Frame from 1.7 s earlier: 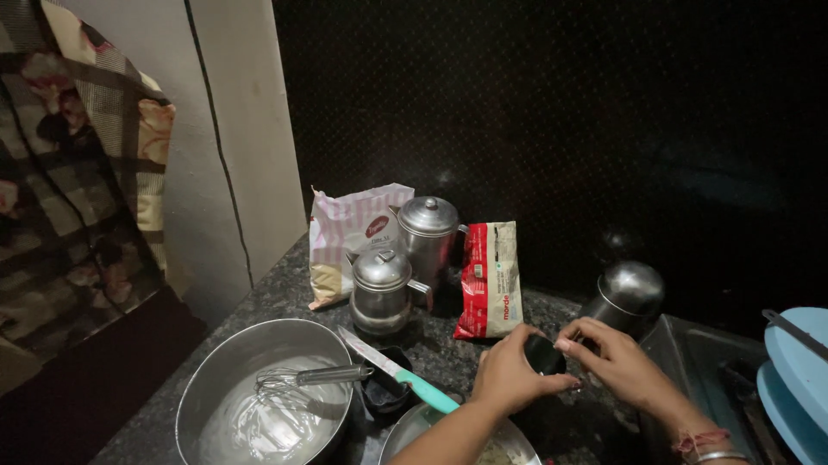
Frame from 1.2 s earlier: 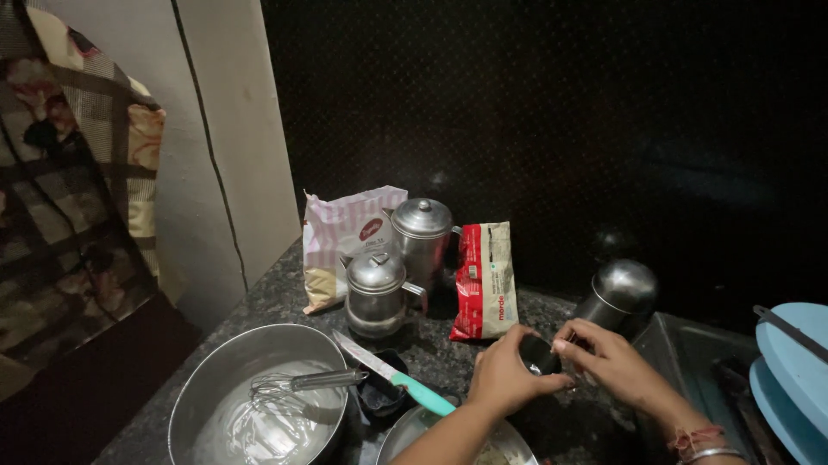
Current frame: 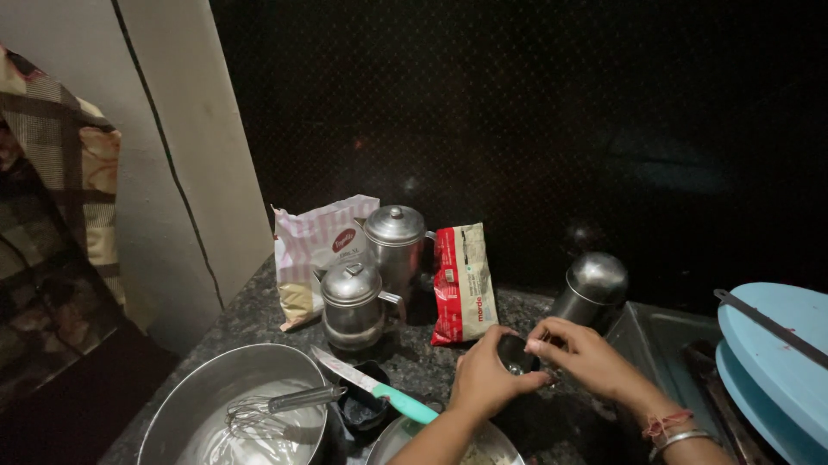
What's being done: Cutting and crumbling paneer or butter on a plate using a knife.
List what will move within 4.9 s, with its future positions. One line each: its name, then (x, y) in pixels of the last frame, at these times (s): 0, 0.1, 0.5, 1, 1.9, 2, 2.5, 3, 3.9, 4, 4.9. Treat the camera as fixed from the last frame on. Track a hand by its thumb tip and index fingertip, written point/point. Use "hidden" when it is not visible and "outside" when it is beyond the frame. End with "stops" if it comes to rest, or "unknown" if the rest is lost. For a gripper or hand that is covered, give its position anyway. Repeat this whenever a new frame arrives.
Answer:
small steel spoon: (524, 357) (526, 357) (523, 356) (524, 352) (531, 347) (532, 347) (539, 342) (548, 328) (525, 347) (528, 347) (541, 335)
right hand: (530, 346)/(532, 354) (532, 343)/(535, 351) (528, 348)/(527, 353) (527, 343)/(527, 345) (539, 337)/(534, 346) (539, 337)/(536, 351) (582, 309)/(568, 322) (594, 292)/(579, 306) (536, 336)/(530, 341) (533, 335)/(533, 348) (594, 298)/(575, 312)

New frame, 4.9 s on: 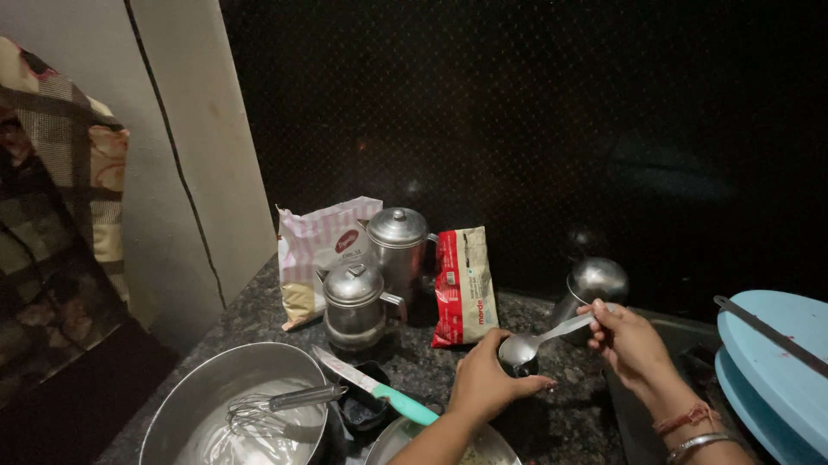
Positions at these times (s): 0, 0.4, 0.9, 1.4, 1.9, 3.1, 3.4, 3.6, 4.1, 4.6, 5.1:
small steel spoon: (545, 337) (549, 328) (535, 341) (524, 354) stops
right hand: (599, 301)/(579, 314) (599, 290)/(580, 301) (546, 325)/(541, 332) (533, 347)/(526, 353) (532, 348)/(527, 355) (535, 341)/(534, 350) (535, 342)/(526, 345) (537, 340)/(532, 343) (534, 348)/(525, 349) (532, 348)/(526, 354) (528, 341)/(529, 353)

